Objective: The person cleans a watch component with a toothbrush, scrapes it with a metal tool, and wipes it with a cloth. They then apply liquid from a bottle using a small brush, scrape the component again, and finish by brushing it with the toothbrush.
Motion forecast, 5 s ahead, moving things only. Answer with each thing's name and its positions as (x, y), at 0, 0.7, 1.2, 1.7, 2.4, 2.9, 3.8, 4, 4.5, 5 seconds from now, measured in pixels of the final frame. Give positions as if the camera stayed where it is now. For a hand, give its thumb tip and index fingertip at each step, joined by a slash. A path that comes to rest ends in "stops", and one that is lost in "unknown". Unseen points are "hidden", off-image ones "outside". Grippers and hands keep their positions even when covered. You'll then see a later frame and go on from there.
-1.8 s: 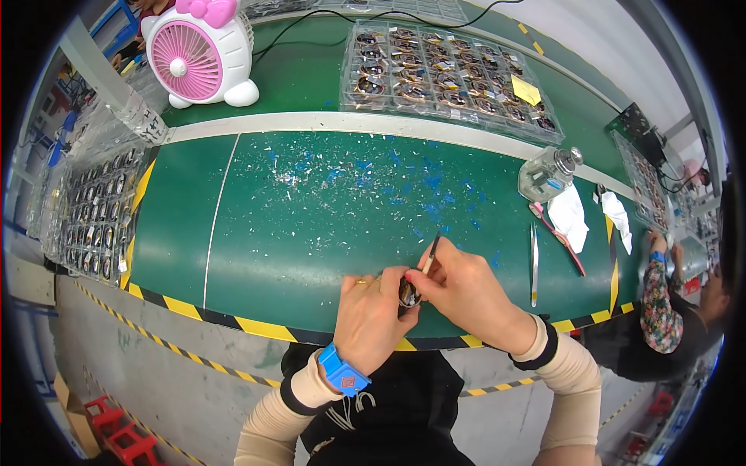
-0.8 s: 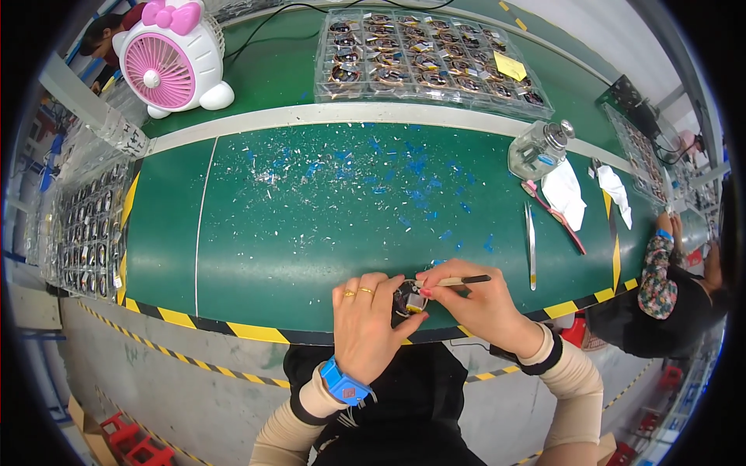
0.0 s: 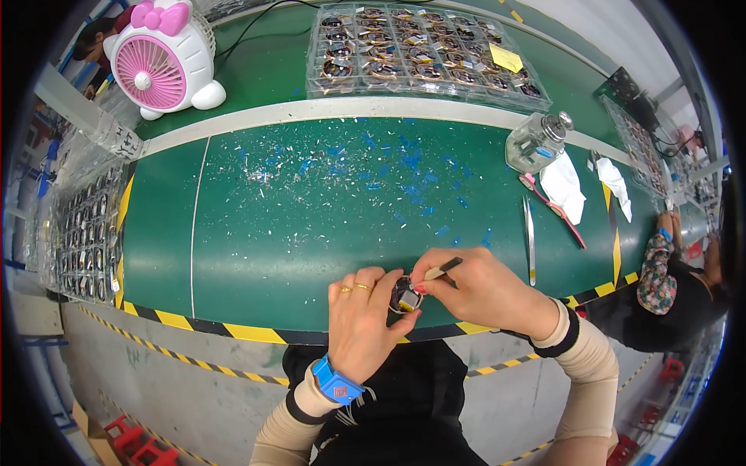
pointed wooden stick with black end: (437, 273) (440, 260) (455, 306) (449, 321) (423, 335) (443, 317) stops
left hand: (410, 312)/(399, 274) (400, 314)/(400, 268) (395, 298)/(387, 266) (382, 287)/(376, 270) (390, 294)/(372, 263) (405, 313)/(390, 267) (405, 306)/(392, 265) stops
right hand: (421, 284)/(418, 278) (421, 281)/(424, 273) (428, 303)/(430, 290) (424, 313)/(422, 299) (404, 323)/(407, 307) (417, 305)/(422, 291) (412, 302)/(423, 293) (409, 303)/(421, 295) (410, 303)/(423, 298) (414, 298)/(426, 294)

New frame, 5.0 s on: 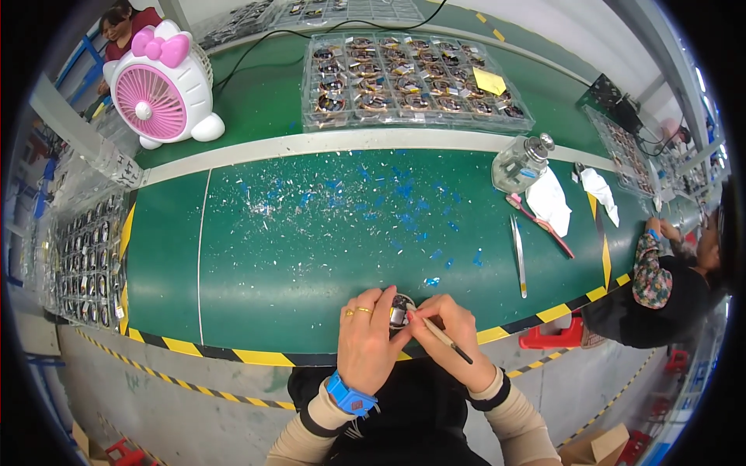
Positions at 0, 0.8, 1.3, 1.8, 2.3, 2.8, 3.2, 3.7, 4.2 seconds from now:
pointed wooden stick with black end: (442, 336) (446, 330) (444, 328) (446, 335) (452, 326) (450, 319) (450, 319) (444, 322) (443, 329)

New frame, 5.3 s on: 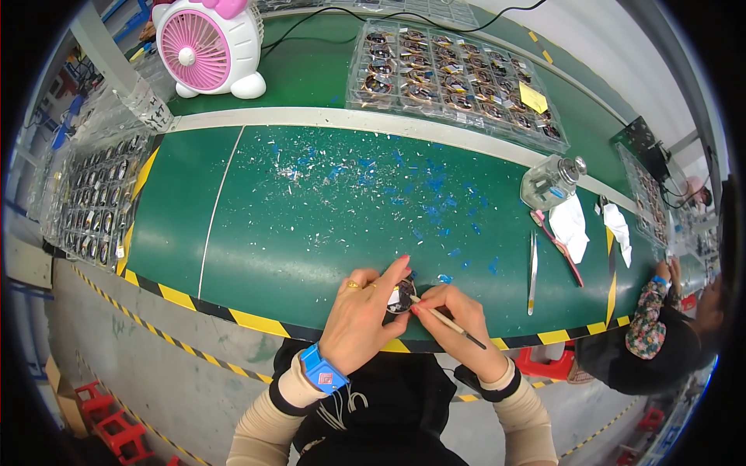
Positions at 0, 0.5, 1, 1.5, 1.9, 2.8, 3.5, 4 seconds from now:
pointed wooden stick with black end: (449, 323) (446, 325) (446, 326) (447, 327) (449, 326) (467, 284) (461, 249) (461, 249)
metal tweezers: (533, 273) (533, 273) (533, 273) (533, 273) (533, 273) (533, 273) (534, 279) (491, 297)
right hand: (417, 313)/(423, 308) (416, 310)/(422, 307) (419, 307)/(425, 302) (421, 305)/(430, 301) (422, 305)/(429, 301) (426, 287)/(435, 291) (546, 261)/(535, 246) (479, 291)/(486, 276)

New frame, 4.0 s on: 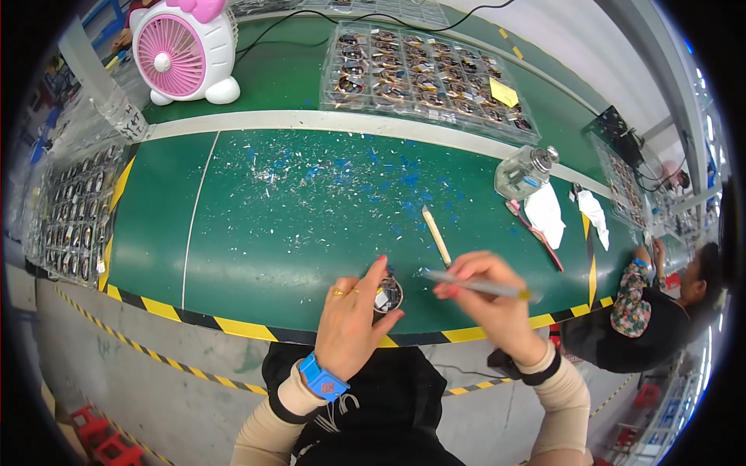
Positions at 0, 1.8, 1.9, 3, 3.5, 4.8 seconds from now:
metal tweezers: (476, 284) (449, 289) (449, 283) (447, 281) (446, 308) (458, 294)
right hand: (461, 281)/(468, 265) (425, 292)/(417, 290) (426, 289)/(418, 287) (423, 290)/(414, 288) (429, 303)/(413, 293) (436, 299)/(423, 286)

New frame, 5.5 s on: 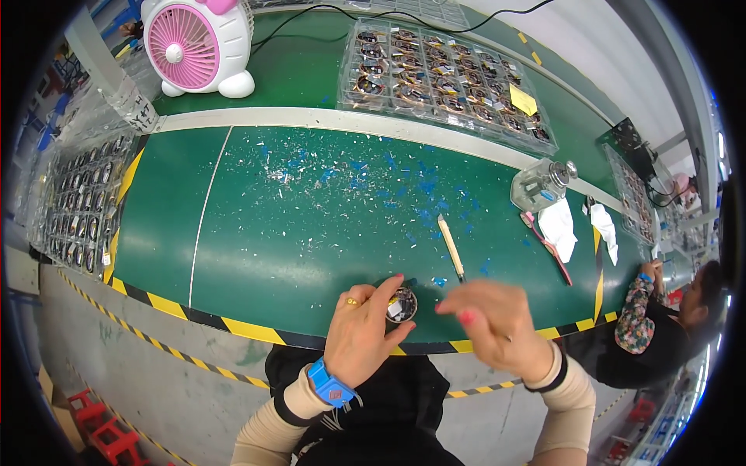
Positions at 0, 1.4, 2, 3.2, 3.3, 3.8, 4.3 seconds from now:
round open watch case: (400, 304) (404, 305) (404, 307) (406, 307) (405, 307) (406, 303) (387, 286)
metal tweezers: (476, 324) (461, 329) (443, 356) (452, 362) (478, 365) (495, 281) (503, 265)
left hand: (406, 325)/(402, 277) (411, 326)/(404, 278) (409, 325)/(405, 280) (411, 325)/(407, 280) (410, 326)/(408, 278) (405, 325)/(407, 275) (395, 302)/(380, 266)
right hand: (449, 312)/(446, 301) (444, 327)/(437, 320) (428, 346)/(426, 335) (436, 352)/(436, 342) (454, 341)/(454, 332) (504, 288)/(498, 269) (506, 268)/(504, 252)

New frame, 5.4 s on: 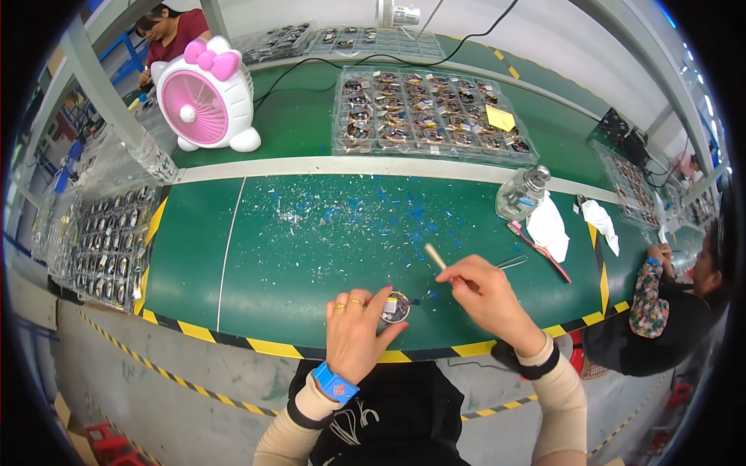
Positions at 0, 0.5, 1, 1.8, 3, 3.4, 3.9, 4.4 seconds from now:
round open watch case: (393, 306) (387, 317) (390, 325) (386, 328) (384, 326) stops
pointed wooden stick with black end: (448, 273) (462, 304) (438, 351) (428, 359) (432, 347) (433, 346) (433, 346) (440, 343)
left hand: (398, 327)/(385, 291) (393, 333)/(384, 296) (389, 343)/(390, 302) (387, 346)/(384, 309) (384, 343)/(378, 307) (384, 340)/(374, 305) stops
right hand: (455, 286)/(440, 277) (452, 308)/(448, 299) (409, 349)/(407, 338) (400, 353)/(401, 342) (401, 346)/(399, 336) (402, 344)/(399, 334) (402, 340)/(400, 330) (407, 336)/(407, 326)

